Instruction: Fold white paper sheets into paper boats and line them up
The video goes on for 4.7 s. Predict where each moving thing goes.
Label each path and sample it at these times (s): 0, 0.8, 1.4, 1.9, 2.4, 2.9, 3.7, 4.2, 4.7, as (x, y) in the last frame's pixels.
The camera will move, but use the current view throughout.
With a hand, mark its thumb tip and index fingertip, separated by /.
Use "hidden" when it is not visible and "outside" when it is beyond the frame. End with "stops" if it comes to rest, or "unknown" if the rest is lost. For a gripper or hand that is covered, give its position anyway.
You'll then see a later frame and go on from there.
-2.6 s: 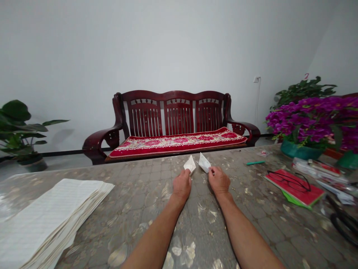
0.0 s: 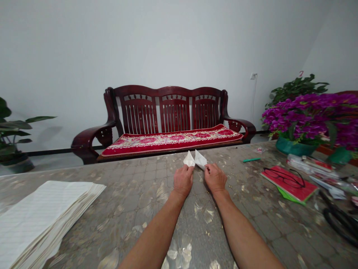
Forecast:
white lined paper sheet: (31, 217) (31, 217) (31, 217) (31, 217) (31, 217) (55, 212) (28, 222) (137, 220) (140, 220)
left hand: (191, 173)/(193, 169) (192, 174)/(193, 166) (180, 176)/(176, 166) (168, 188)/(169, 180) (101, 206)/(108, 203) (34, 232)/(37, 219) (17, 217)/(24, 219) (132, 220)/(135, 220) (130, 224)/(134, 203)
right hand: (207, 169)/(205, 167) (208, 169)/(205, 164) (217, 171)/(216, 162) (224, 173)/(228, 165) (209, 186)/(210, 178) (175, 198)/(174, 190) (175, 197)/(172, 192) (163, 208)/(158, 189) (167, 214)/(160, 211)

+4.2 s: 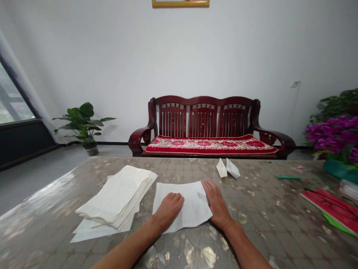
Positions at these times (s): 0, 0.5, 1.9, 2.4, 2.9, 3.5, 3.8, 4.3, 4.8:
white lined paper sheet: (183, 205) (184, 206) (185, 209) (191, 210) (189, 198) (189, 199) (189, 200) (189, 201) (188, 203)
left hand: (179, 204)/(181, 205) (177, 207)/(178, 192) (165, 213)/(171, 203) (165, 223)/(171, 216) (166, 206)/(165, 211) (166, 203)/(161, 211) (166, 204)/(161, 211) (164, 205)/(160, 212) (163, 205)/(160, 211)
right hand: (204, 201)/(201, 184) (205, 206)/(199, 203) (207, 213)/(200, 204) (213, 213)/(206, 204) (211, 196)/(213, 204) (214, 198)/(216, 202) stops

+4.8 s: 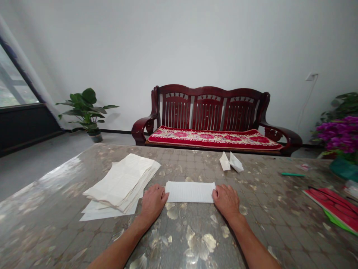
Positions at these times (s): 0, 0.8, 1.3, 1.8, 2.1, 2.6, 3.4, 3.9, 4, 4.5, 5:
left hand: (166, 193)/(163, 198) (180, 196)/(180, 191) (196, 199)/(196, 185) (192, 200)/(189, 185) (186, 198)/(187, 185) (178, 195)/(178, 183) (203, 197)/(203, 184) (181, 192)/(182, 181) (177, 191)/(177, 181) (175, 191)/(176, 181) (169, 193)/(170, 181)
right hand: (217, 190)/(218, 194) (214, 191)/(211, 190) (215, 192)/(210, 190) (206, 190)/(201, 188) (185, 184)/(185, 175) (195, 192)/(198, 181) (210, 193)/(211, 181) (210, 193)/(212, 182) (210, 193)/(211, 181) (178, 197)/(181, 184) (213, 194)/(214, 182)

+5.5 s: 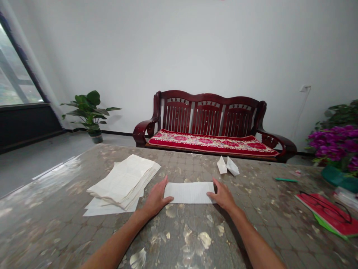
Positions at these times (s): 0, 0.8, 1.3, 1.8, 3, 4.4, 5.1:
white lined paper sheet: (189, 193) (200, 191) (191, 204) (192, 204) (192, 189) stops
left hand: (168, 197)/(167, 178) (178, 195)/(183, 184) (179, 206)/(184, 206) (177, 204)/(183, 204) (176, 193)/(173, 197) (177, 192)/(176, 186) (177, 192)/(177, 189)
right hand: (210, 193)/(212, 179) (214, 210)/(206, 207) (200, 216)/(192, 210) (210, 203)/(200, 199) (209, 198)/(209, 201) (210, 197)/(210, 199) (209, 193)/(211, 198)

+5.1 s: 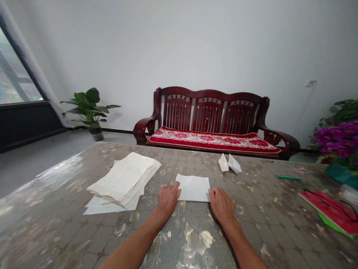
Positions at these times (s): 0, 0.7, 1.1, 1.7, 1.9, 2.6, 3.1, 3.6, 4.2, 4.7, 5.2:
left hand: (178, 190)/(178, 187) (177, 190)/(178, 188) (178, 191)/(178, 188) (178, 191)/(178, 187) (178, 191)/(178, 189) (174, 188)/(176, 185) (190, 197)/(190, 190) (185, 195)/(190, 188) (175, 193)/(178, 182) (176, 193)/(179, 182) (180, 190)/(181, 179)
right hand: (210, 190)/(213, 196) (209, 192)/(212, 194) (208, 192)/(211, 199) (211, 194)/(213, 198) (213, 194)/(214, 197) (201, 204)/(193, 199) (201, 202)/(196, 203) (193, 198)/(196, 194) (212, 198)/(210, 196) (182, 189)/(180, 180) (195, 189)/(196, 178)

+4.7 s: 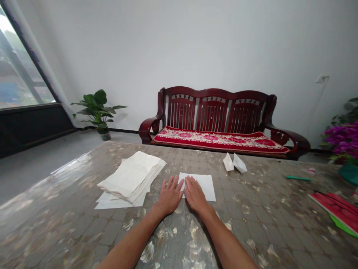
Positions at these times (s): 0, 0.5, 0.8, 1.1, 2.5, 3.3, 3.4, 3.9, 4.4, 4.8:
white lined paper sheet: (198, 186) (192, 186) (192, 185) (195, 187) (195, 179) (198, 183) stops
left hand: (181, 191)/(184, 180) (186, 188)/(186, 177) (202, 187)/(201, 178) (189, 182)/(189, 174) unknown
right hand: (187, 187)/(185, 178) (200, 187)/(201, 177) (202, 187)/(201, 177) (204, 187)/(204, 176) (210, 188)/(214, 173) (213, 195)/(202, 188) (213, 195)/(202, 189) (212, 197)/(204, 189) (207, 191)/(208, 197) (202, 195)/(199, 193)

